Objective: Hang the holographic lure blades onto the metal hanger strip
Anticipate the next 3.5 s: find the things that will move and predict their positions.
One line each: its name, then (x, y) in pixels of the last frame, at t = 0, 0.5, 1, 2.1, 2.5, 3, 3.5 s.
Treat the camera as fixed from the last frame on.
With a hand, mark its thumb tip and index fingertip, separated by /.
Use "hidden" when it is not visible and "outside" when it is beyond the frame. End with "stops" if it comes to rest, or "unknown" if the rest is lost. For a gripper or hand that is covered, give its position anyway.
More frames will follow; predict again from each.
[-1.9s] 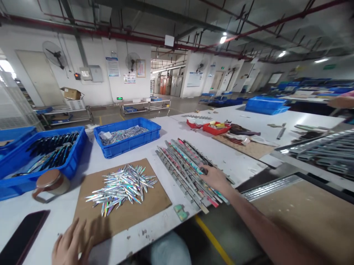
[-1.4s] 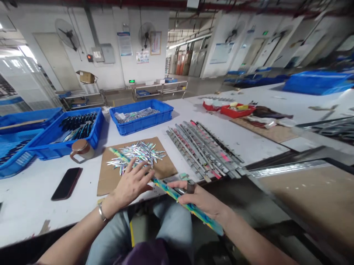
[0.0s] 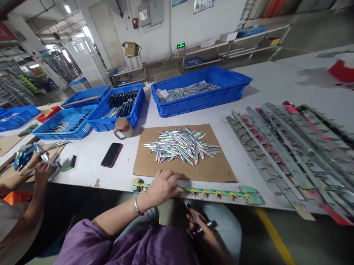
metal socket wrench: (200, 224) (205, 224) (211, 224) (249, 213) (239, 206) (246, 211) (248, 209)
holographic lure blade: hidden hidden (151, 144) (231, 172) (228, 172) (232, 174) (231, 176)
left hand: (181, 190)/(180, 177) (147, 146)/(150, 146) (151, 147)/(153, 145) (245, 179)/(239, 180) (241, 178)/(235, 180) (244, 181)/(238, 183) (245, 182)/(239, 184)

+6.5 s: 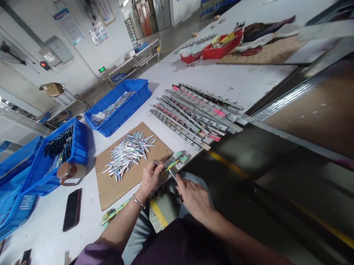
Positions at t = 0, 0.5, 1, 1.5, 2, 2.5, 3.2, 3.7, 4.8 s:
metal socket wrench: (176, 179) (179, 184) (180, 183) (180, 183) (178, 180) (188, 187) (176, 190) (171, 186) (177, 188)
holographic lure blade: (159, 163) (163, 161) (167, 163) (166, 163) (166, 165) stops
holographic lure blade: hidden hidden hidden hidden hidden (145, 151) (145, 168) (152, 170) (159, 172)
left hand: (163, 164)/(163, 167) (166, 165)/(166, 167) (169, 167)/(169, 169) (168, 168)/(169, 169) (169, 169)/(169, 169) (149, 157)/(149, 157) (151, 166)/(150, 168) (156, 170)/(157, 172) (161, 174)/(163, 174)
right hand: (181, 186)/(176, 178) (183, 179)/(176, 183) unknown

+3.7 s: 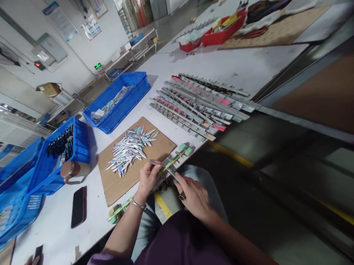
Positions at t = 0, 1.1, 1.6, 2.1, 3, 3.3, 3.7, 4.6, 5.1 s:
metal socket wrench: (175, 179) (181, 180) (181, 182) (182, 191) (170, 187) (172, 187) (171, 186) (170, 185) (174, 186)
holographic lure blade: (156, 163) (163, 166) stops
left hand: (160, 164)/(161, 165) (165, 167)/(167, 168) (167, 170)/(167, 169) (145, 157)/(143, 151) (154, 172)/(156, 172) (158, 175)/(159, 175) (159, 175)/(160, 175) (161, 176)/(162, 176) (134, 168)/(137, 167)
right hand: (177, 182)/(174, 176) (180, 177)/(176, 179) (180, 177)/(178, 182) (179, 189)/(179, 190) (171, 190)/(168, 182) (169, 189)/(168, 184) (173, 190)/(170, 183) (175, 191)/(170, 185) (171, 187)/(171, 185)

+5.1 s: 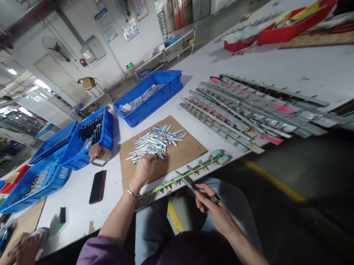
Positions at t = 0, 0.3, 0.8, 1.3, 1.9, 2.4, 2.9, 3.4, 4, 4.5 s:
metal socket wrench: (198, 191) (199, 193) (184, 195) (187, 197) (186, 197) (184, 193) (186, 197) (188, 206) (176, 203) (181, 203)
holographic lure blade: hidden hidden (163, 172) (169, 175) (171, 174) (171, 176) stops
holographic lure blade: hidden hidden hidden hidden hidden hidden hidden (133, 154) (159, 177) (164, 181)
left hand: (155, 161)/(158, 161) (146, 159)/(145, 162) (169, 174)/(170, 176) (174, 178)/(174, 179) (174, 178)/(175, 180) (175, 179)/(176, 180) (168, 179)/(169, 173) (140, 159)/(140, 160) (163, 181)/(164, 181) (167, 185)/(167, 185)
right hand: (195, 190)/(193, 189) (196, 193)/(195, 190) (182, 197)/(182, 192) (183, 195)/(183, 192) (186, 191)/(180, 196) (189, 201)/(186, 195) (189, 193)/(187, 196) (185, 204)/(186, 205) (178, 198)/(173, 202) (179, 200)/(177, 200)

